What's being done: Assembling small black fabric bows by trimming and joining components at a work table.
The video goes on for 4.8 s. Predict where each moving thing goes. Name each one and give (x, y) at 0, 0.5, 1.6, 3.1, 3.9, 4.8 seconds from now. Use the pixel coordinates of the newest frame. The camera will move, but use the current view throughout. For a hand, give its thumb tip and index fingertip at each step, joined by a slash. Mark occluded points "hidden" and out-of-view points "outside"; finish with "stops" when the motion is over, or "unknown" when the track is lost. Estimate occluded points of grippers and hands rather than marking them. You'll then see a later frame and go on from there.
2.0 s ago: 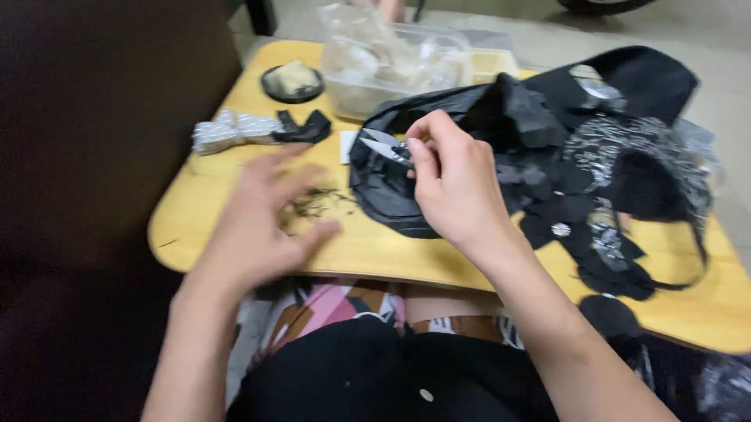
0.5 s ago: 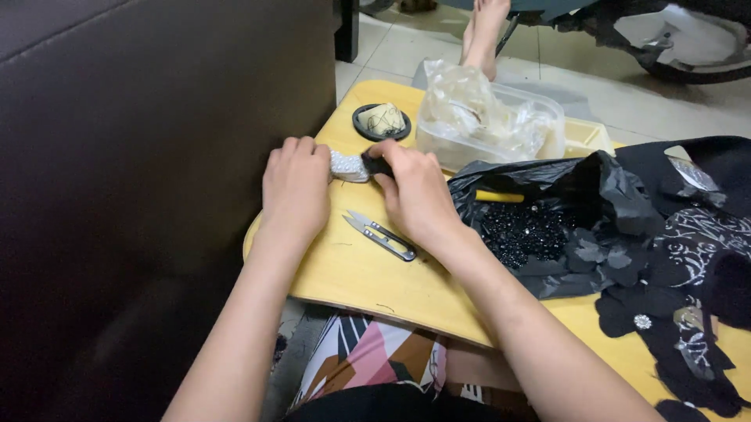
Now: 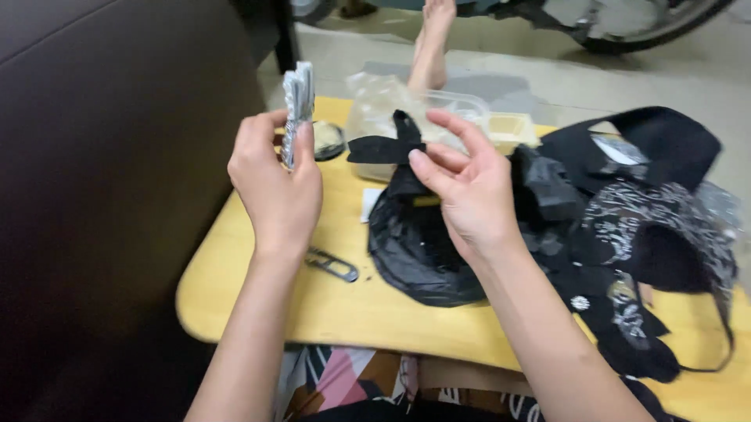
silver glitter bow: (297, 111) (438, 131) (418, 128) stops
black bow with pointed petals: (397, 149) (502, 135) (459, 131) stops
black plastic bag of beads: (458, 234) (458, 234) (455, 227) (376, 175) (272, 187) (277, 172)
left hand: (302, 126)/(291, 115) (429, 138)/(419, 140) (390, 210)/(372, 222) (302, 139)/(293, 132) (221, 201)/(166, 193) (298, 213)/(294, 208)
right hand: (417, 156)/(436, 116) (505, 141)/(528, 121) (527, 210)/(527, 216) (492, 163)/(482, 156) (421, 225)/(408, 216) (356, 232)/(361, 236)

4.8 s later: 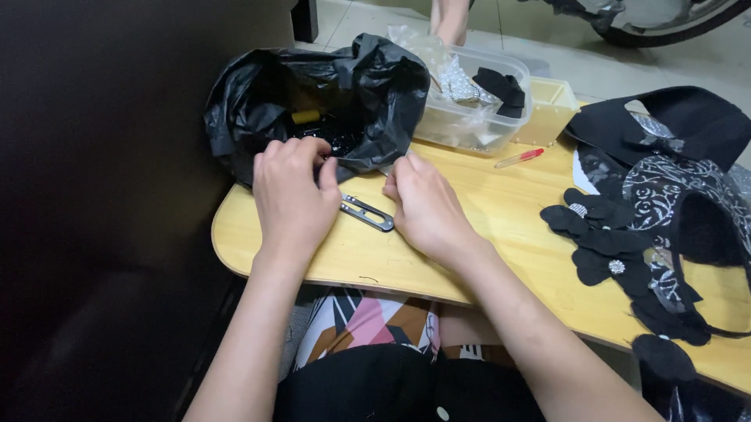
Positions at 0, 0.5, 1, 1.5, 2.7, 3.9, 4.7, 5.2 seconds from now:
small cream plastic box: (548, 110) (548, 110) (563, 115) (347, 113) (373, 117) stops
black bow with rhinestone band: (576, 212) (576, 212) (576, 212) (576, 212) (578, 215) (545, 210) (556, 199) (566, 194)
left hand: (333, 162)/(329, 156) (365, 170)/(363, 178) (380, 192)/(366, 175) (370, 196)/(368, 198) (583, 218)/(550, 201) (572, 201)/(555, 195) (543, 187)/(541, 226) (426, 209)/(442, 205)
right hand: (389, 187)/(394, 192) (439, 134)/(420, 136) (580, 126)/(584, 129) (386, 102)/(377, 110) (659, 218)/(689, 211) (571, 180)/(559, 183) (574, 188)/(572, 183) (588, 183)/(581, 184)

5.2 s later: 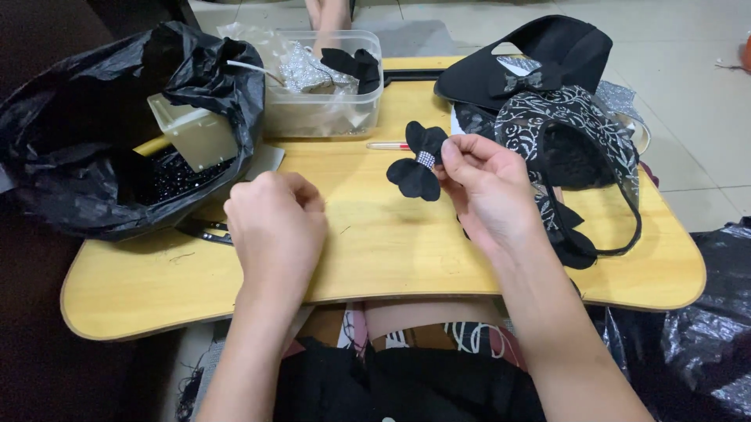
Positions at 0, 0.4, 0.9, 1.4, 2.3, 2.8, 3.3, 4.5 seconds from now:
black bow with rhinestone band: (422, 161) (417, 165) (381, 176) (399, 179) (410, 166) (357, 67) (342, 78) (342, 78)
black and white patterned visor: (569, 147) (569, 147) (569, 147) (569, 147) (569, 147) (569, 147) (569, 147) (556, 129)
left hand: (303, 211)/(316, 202) (399, 167)/(383, 180) (334, 168)/(341, 183) (384, 191)/(376, 189) (327, 174)/(328, 179) (332, 191)/(328, 186) (404, 181)/(397, 173) (472, 202)/(455, 190)
right hand: (441, 144)/(439, 145) (435, 148)/(430, 150) (406, 164)/(403, 166) (420, 162)/(417, 162) (442, 157)/(436, 159) (384, 72)/(385, 70) (475, 153)/(468, 145) (539, 153)/(537, 144)

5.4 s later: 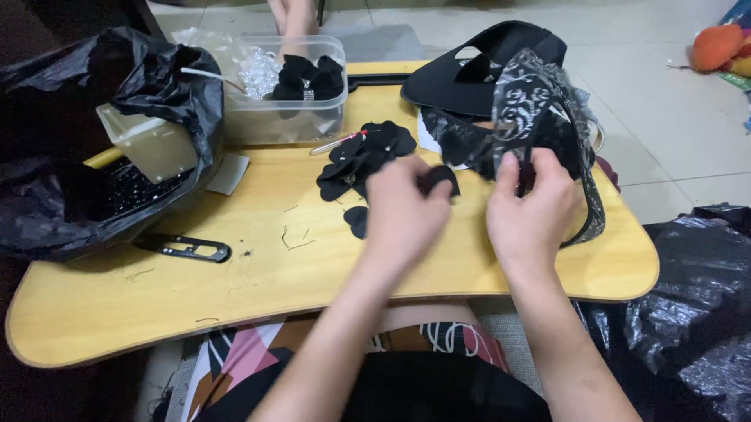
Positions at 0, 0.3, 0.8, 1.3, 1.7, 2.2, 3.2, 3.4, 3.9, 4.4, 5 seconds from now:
black and white patterned visor: (546, 123) (516, 133) (520, 151) stops
black bow with small bead: (435, 182) (400, 183) (376, 200) (368, 217) (359, 179) (347, 178) (351, 201) (352, 206) (359, 213) (355, 196) (374, 136)
black bow with small bead: hidden (503, 166) (412, 165) (444, 180) (425, 167) (429, 165) (388, 200) (381, 201) (384, 193) (386, 181) (403, 140)
left hand: (448, 191)/(440, 189) (410, 192)/(399, 192) (392, 218)/(380, 207) (380, 228)/(358, 207) (373, 188)/(366, 186) (274, 174)/(298, 187) (328, 162)/(342, 173) (363, 170)/(367, 193) (356, 172)/(370, 195) (330, 157)/(356, 184) (319, 185)/(305, 220)
right hand: (512, 161)/(519, 160) (496, 149)/(487, 147) (388, 177)/(407, 150) (449, 157)/(460, 151) (450, 160)/(427, 158) (435, 141)/(424, 162) (395, 163)/(389, 204) (378, 160)/(390, 208) (366, 168)/(375, 198) (366, 164)/(370, 170) (403, 131)/(412, 116)

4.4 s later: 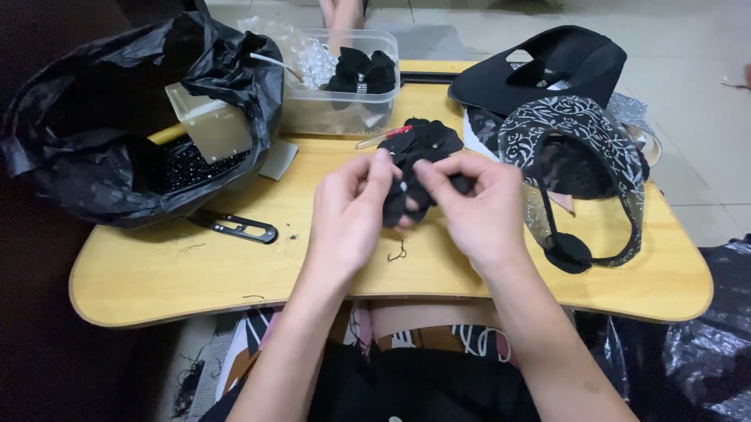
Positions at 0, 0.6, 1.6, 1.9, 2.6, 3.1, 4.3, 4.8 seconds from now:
black bow with small bead: (402, 191) (423, 134) (357, 68) stops
black bow with small bead: (432, 179) (450, 140) (362, 65) stops
black bow with rounded petals: hidden hidden (404, 148) (435, 139) (402, 175) (411, 178) (446, 145) (452, 162)
black bow with rounded petals: hidden hidden (394, 160) (394, 160) (379, 186) (367, 174) (373, 184) (373, 184)
left hand: (385, 151)/(404, 179) (366, 178)/(349, 211) (342, 196)/(350, 188) (360, 205)/(362, 190) (394, 162)/(385, 152) (394, 169)/(401, 185) (376, 147)/(391, 159) (357, 188)/(344, 182)
right hand: (416, 161)/(419, 166) (454, 131)/(464, 117) (357, 55)/(362, 81) (436, 147)/(456, 116) (403, 153)/(402, 153) (451, 148)/(436, 181) (462, 125)/(449, 149) (460, 155)/(466, 152)

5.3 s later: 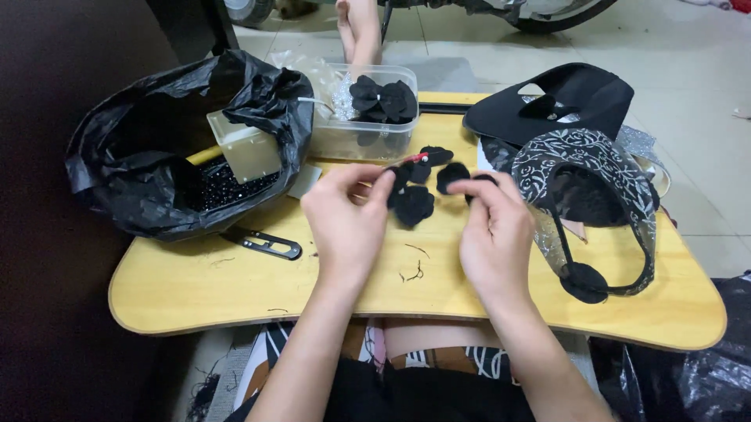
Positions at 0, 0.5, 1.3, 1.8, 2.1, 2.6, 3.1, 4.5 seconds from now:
black bow with rounded petals: (467, 182) (454, 195) (475, 191) (489, 194) (462, 192) (444, 203) (423, 184) (437, 199)
black bow with rounded petals: (405, 188) (423, 185) (458, 162) (457, 178) (426, 192) (411, 199) (401, 212) (403, 200)
left hand: (388, 178)/(387, 173) (407, 172)/(405, 169) (400, 176)/(398, 167) (462, 213)/(455, 224) (396, 165)/(394, 150) (390, 161)/(381, 175) (395, 179)/(406, 195) (436, 221)/(433, 153)
right hand: (481, 195)/(448, 190) (428, 194)/(426, 190) (469, 181)/(466, 186) (468, 187)/(467, 188) (440, 190)/(440, 193) (427, 197)/(423, 213) (398, 223)/(414, 189) (436, 187)/(439, 223)

